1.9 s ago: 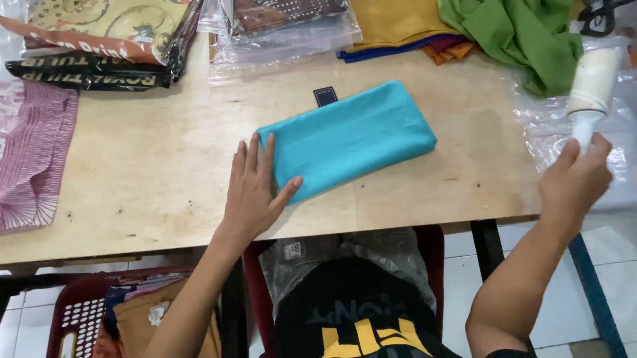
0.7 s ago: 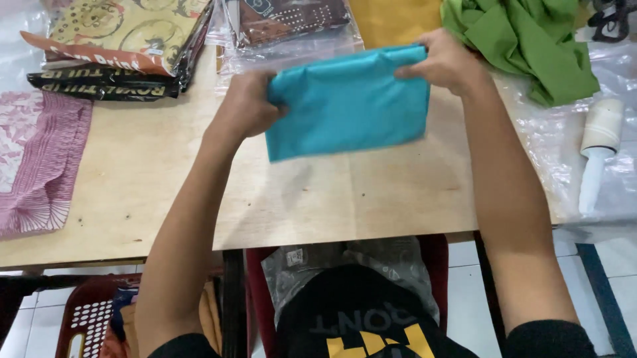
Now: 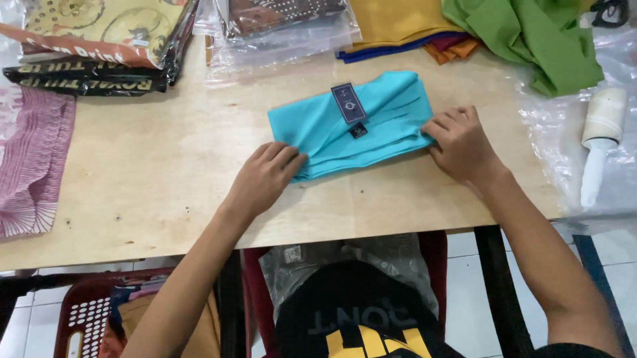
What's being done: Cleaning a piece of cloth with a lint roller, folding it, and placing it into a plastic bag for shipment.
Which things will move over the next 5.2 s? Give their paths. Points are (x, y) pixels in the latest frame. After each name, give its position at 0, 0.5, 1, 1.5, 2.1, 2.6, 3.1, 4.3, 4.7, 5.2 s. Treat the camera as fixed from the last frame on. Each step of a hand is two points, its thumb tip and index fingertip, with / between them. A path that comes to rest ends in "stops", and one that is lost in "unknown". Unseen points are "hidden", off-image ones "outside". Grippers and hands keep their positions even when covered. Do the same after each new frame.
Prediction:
turquoise cloth with tag: (351, 126) (360, 130) (360, 131) (353, 139) (356, 141) (353, 146) (364, 144) stops
white lint roller: (600, 139) (600, 139) (600, 139) (600, 139) (600, 139) (600, 139) (600, 139) (416, 146) (366, 145) (462, 138)
left hand: (293, 166)/(302, 159) (352, 138)/(333, 121) (376, 115)/(353, 93) (377, 174)/(380, 176) (387, 229)/(382, 186) (316, 173)/(302, 130) (313, 172)/(302, 126) (319, 184)/(311, 138) stops
right hand: (424, 143)/(426, 133) (390, 96)/(380, 63) (423, 127)/(427, 111) (425, 139)/(424, 140) (425, 138)/(430, 145) (396, 145)/(393, 110) (488, 92)/(500, 70) (411, 173)/(426, 167) (367, 173)/(383, 164) (451, 162)/(468, 164)

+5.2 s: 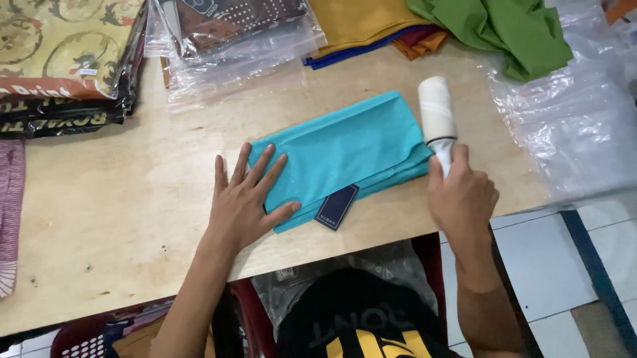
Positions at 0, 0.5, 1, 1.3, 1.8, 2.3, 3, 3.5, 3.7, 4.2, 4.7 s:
turquoise cloth with tag: (340, 159) (340, 160) (350, 157) (343, 158) (343, 157) (343, 157) (343, 156) (342, 156) (342, 156) (341, 163) (329, 172)
white lint roller: (440, 136) (445, 159) (345, 181) (285, 205) (281, 208) (289, 202) (220, 198) (245, 182) (209, 191) (236, 210) (353, 171)
left hand: (300, 204)/(286, 157) (300, 204)/(284, 156) (293, 200)/(257, 146) (252, 175)/(246, 143) (296, 220)/(271, 266) (304, 234)/(292, 246) (235, 218)/(230, 240) (257, 200)/(254, 226) (225, 214)/(220, 238) (246, 231)/(241, 257) (334, 217)/(349, 197)
right hand: (432, 163)/(449, 162) (439, 183)/(454, 184) (346, 219)/(356, 201) (304, 246)/(293, 221) (293, 273)/(288, 239) (359, 220)/(335, 186) (361, 219)/(336, 185) (361, 217)/(336, 184) (361, 217)/(336, 183) (358, 219)/(336, 186) (345, 214)/(314, 213)

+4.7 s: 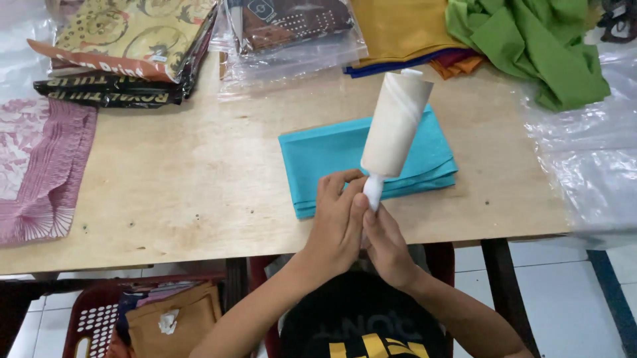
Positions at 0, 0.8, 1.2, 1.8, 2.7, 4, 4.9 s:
white lint roller: (381, 164) (417, 144) (388, 168) (463, 156) (405, 177) (401, 167) (408, 183)
left hand: (360, 198)/(375, 186) (321, 185)/(294, 141) (321, 190)/(300, 138) (325, 195)/(300, 144) stops
right hand: (369, 203)/(339, 202) (418, 178)/(436, 196) (387, 210)/(404, 221) (462, 191)/(466, 216) (403, 219)/(413, 233) (401, 207)/(420, 225) (411, 219)/(433, 241)

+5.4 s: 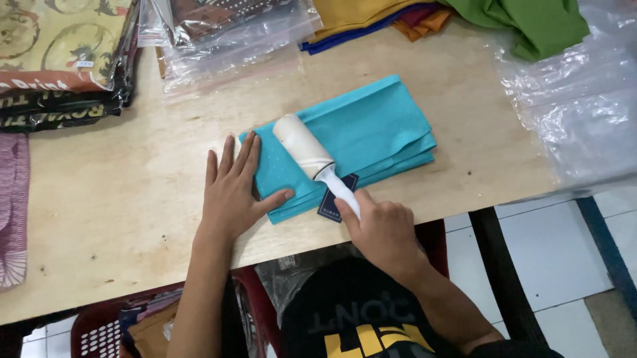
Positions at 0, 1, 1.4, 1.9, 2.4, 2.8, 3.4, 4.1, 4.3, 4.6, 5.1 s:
turquoise cloth with tag: (340, 147) (339, 150) (340, 149) (335, 148) (334, 145) (333, 142) (328, 145) (324, 146) (359, 110) (436, 131) (356, 171)
white lint roller: (320, 168) (549, 45) (540, 44) stops
left hand: (295, 193)/(260, 138) (288, 191)/(258, 138) (289, 154)/(278, 115) (275, 209)/(278, 139) (259, 166)/(269, 154) (257, 143)/(267, 135) (279, 142)/(273, 139) (294, 156)/(270, 119) (281, 144)/(277, 144) (230, 141)/(232, 138) (264, 130)/(258, 135)
right hand: (334, 203)/(358, 213) (540, 84)/(565, 85) (410, 92)/(410, 65) (376, 136)/(360, 102) (384, 123)/(367, 96) (382, 125)/(366, 97) (282, 182)/(276, 120) (330, 111)/(318, 90) (395, 56)/(390, 39) (515, 29)/(519, 3) (384, 95)/(365, 77)

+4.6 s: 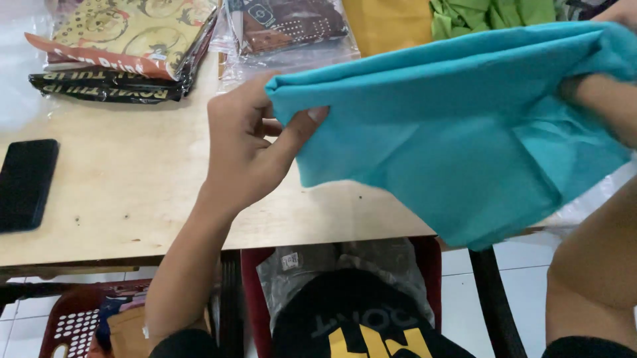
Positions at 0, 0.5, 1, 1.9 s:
turquoise cloth with tag: (463, 129) (376, 181) (373, 186) (369, 177)
left hand: (319, 104)/(317, 105) (303, 133)/(294, 138) (305, 133)/(299, 130) (297, 120)/(288, 119)
right hand: (523, 75)/(528, 58) (408, 122)/(393, 106) (401, 141)/(390, 95) (407, 102)/(415, 97)

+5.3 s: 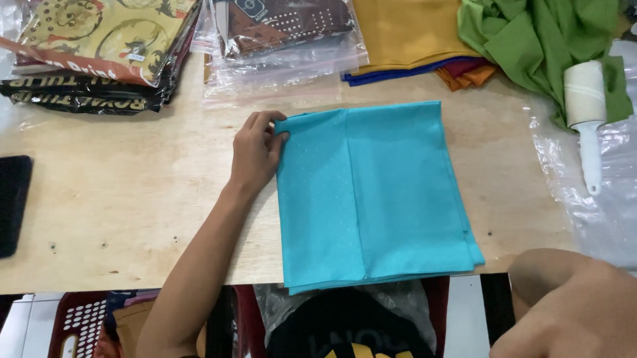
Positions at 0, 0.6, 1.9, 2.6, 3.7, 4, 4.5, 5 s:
turquoise cloth with tag: (370, 197) (371, 194) (381, 181) (376, 209) (388, 111) (373, 97) (366, 156) (358, 177)
left hand: (282, 134)/(282, 119) (283, 123)/(283, 115) (309, 101)/(307, 97) (370, 101)/(356, 107) (328, 155)/(343, 138) (416, 172)/(350, 132) (299, 179)/(294, 190) (304, 203)/(300, 207)
right hand: (613, 351)/outside (423, 95)/(425, 78) (413, 95)/(424, 90) (393, 94)/(383, 105) unknown

